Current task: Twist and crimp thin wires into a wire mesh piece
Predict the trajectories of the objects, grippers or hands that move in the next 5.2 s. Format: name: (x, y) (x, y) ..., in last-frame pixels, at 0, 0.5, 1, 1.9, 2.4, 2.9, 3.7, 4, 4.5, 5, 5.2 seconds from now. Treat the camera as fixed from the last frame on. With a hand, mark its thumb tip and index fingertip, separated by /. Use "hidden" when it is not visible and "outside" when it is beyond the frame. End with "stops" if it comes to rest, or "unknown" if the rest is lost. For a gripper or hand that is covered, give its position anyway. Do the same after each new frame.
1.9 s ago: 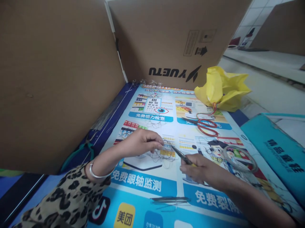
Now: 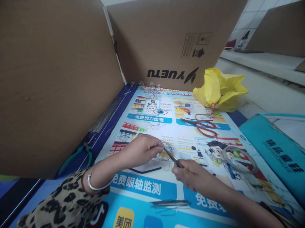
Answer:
yellow-handled needle-nose pliers: (177, 162) (178, 161) (180, 155) (179, 153) (179, 151) (179, 143) (177, 141) (176, 149) (179, 139) (177, 138) (176, 138)
thin wire mesh piece: (162, 159) (161, 158) (162, 158) (164, 161) (164, 159) (165, 157) (164, 152) (162, 150) (163, 152) stops
left hand: (162, 149)/(164, 153) (164, 144)/(163, 149) (164, 147)/(164, 151) (166, 144)/(167, 151) (166, 143)/(168, 150) (167, 135)/(169, 141) (161, 132)/(164, 136) (153, 128)/(160, 130) (163, 127)/(163, 135) stops
right hand: (171, 166)/(179, 178) (172, 164)/(179, 168) (177, 158)/(182, 158) (178, 156)/(182, 157) (177, 153)/(182, 154) (176, 145)/(181, 145) (177, 143)/(179, 144) (175, 151)/(179, 153) (175, 140)/(181, 142) (174, 140)/(178, 144) (172, 140)/(176, 144)

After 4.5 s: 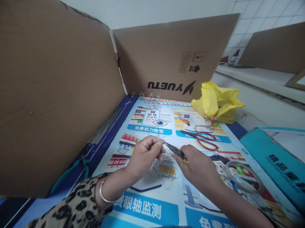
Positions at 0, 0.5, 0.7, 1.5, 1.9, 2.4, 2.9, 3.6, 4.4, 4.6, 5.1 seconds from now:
yellow-handled needle-nose pliers: (179, 153) (177, 152) (176, 152) (174, 153) (174, 153) (175, 156) (179, 159) (181, 170) (180, 171) (181, 174) (186, 145)
left hand: (163, 142)/(163, 150) (164, 142)/(165, 149) (164, 143)/(165, 149) (164, 144)/(165, 147) (164, 143)/(165, 147) (158, 146)/(163, 146) (156, 149)/(159, 153) (158, 158)/(163, 163) (168, 156)/(162, 163) (170, 161)/(163, 168) (164, 150)/(157, 156)
right hand: (175, 155)/(181, 156) (174, 155)/(178, 158) (172, 155)/(177, 159) (170, 154)/(174, 159) (170, 155)/(172, 159) (169, 158)/(174, 164) (174, 163)/(179, 170) (179, 177)/(188, 182) (178, 183)/(188, 184) (181, 189)/(190, 191) (179, 153)/(182, 159)

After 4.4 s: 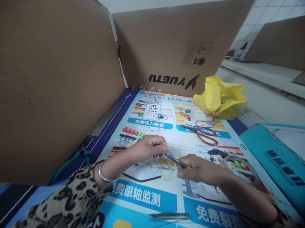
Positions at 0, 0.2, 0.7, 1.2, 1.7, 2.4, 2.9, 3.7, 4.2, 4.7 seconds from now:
yellow-handled needle-nose pliers: (180, 163) (181, 167) (188, 138) (190, 139) (187, 141) (183, 144) (184, 143) (182, 148) stops
thin wire mesh piece: (163, 163) (164, 165) (165, 158) (169, 159) (166, 160) stops
left hand: (169, 149)/(163, 155) (172, 154)/(164, 160) (165, 143)/(159, 149) (177, 138)/(176, 145) (175, 142)/(173, 146) (176, 142)/(176, 146) (177, 146)/(175, 148) (169, 134)/(166, 137) (169, 137)/(168, 141) (169, 137)/(166, 141)
right hand: (178, 174)/(188, 176) (182, 180)/(190, 182) (181, 146)/(183, 153) (181, 145)/(182, 149) (176, 147)/(178, 152) (174, 150)/(177, 155) (174, 150)/(177, 157) (184, 148)/(185, 145) (185, 147)/(187, 147) (188, 147)/(190, 151)

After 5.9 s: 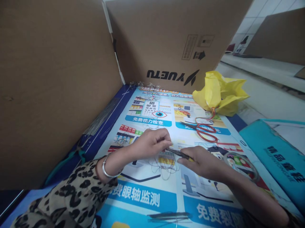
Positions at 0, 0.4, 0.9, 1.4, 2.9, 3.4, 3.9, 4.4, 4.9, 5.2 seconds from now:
yellow-handled needle-nose pliers: (182, 155) (185, 154) (182, 146) (178, 150) (179, 148) (179, 149) (179, 149) (179, 149) (179, 152) (181, 155)
left hand: (170, 143)/(167, 147) (171, 142)/(169, 148) (165, 137)/(163, 144) (167, 136)/(165, 143) (169, 138)/(169, 141) (170, 141)/(169, 145) (169, 140)/(168, 145) (167, 139)/(167, 144) (169, 142)/(171, 146) (171, 146)/(174, 149)
right hand: (178, 158)/(186, 164) (181, 160)/(191, 165) (181, 150)/(185, 153) (182, 151)/(185, 152) (181, 150)/(187, 150) (186, 146)/(190, 153) (184, 145)/(189, 151) (185, 147)/(188, 152) (177, 156)/(183, 160) (178, 159)/(185, 165)

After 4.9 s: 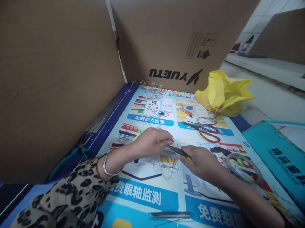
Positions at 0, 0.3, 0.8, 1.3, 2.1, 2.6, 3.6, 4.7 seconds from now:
yellow-handled needle-nose pliers: (181, 152) (183, 154) (187, 148) (184, 148) (188, 152) (187, 153) (186, 153) (182, 153)
left hand: (171, 142)/(174, 145) (173, 145)/(176, 149) (165, 136)/(167, 138) (169, 141)/(170, 143) (167, 154)/(169, 149) (168, 146)/(166, 150) (168, 142)/(166, 148) (167, 142)/(165, 150)
right hand: (179, 155)/(185, 159) (180, 159)/(187, 164) (184, 151)/(189, 152) (182, 151)/(188, 153) (186, 155)/(192, 157) (184, 156)/(192, 158) (184, 155)/(190, 158) (183, 154)/(189, 156)

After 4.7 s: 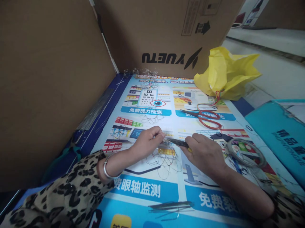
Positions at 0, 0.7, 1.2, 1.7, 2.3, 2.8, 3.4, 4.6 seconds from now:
yellow-handled needle-nose pliers: (181, 143) (183, 140) (183, 141) (188, 142) (183, 145) (182, 146) (180, 145) (181, 143)
left hand: (165, 134)/(162, 142) (166, 143)/(171, 144) (165, 142)/(167, 145) (163, 141)/(165, 145) (163, 143)/(166, 148) (164, 142)/(165, 148) (163, 141)/(165, 147) (163, 140)/(165, 145)
right hand: (182, 144)/(189, 145) (181, 143)/(188, 145) (181, 144)/(188, 146) (187, 145)/(193, 144) (189, 145)/(191, 145) (191, 145)/(192, 148) (193, 143)/(193, 148) (190, 143)/(189, 145)

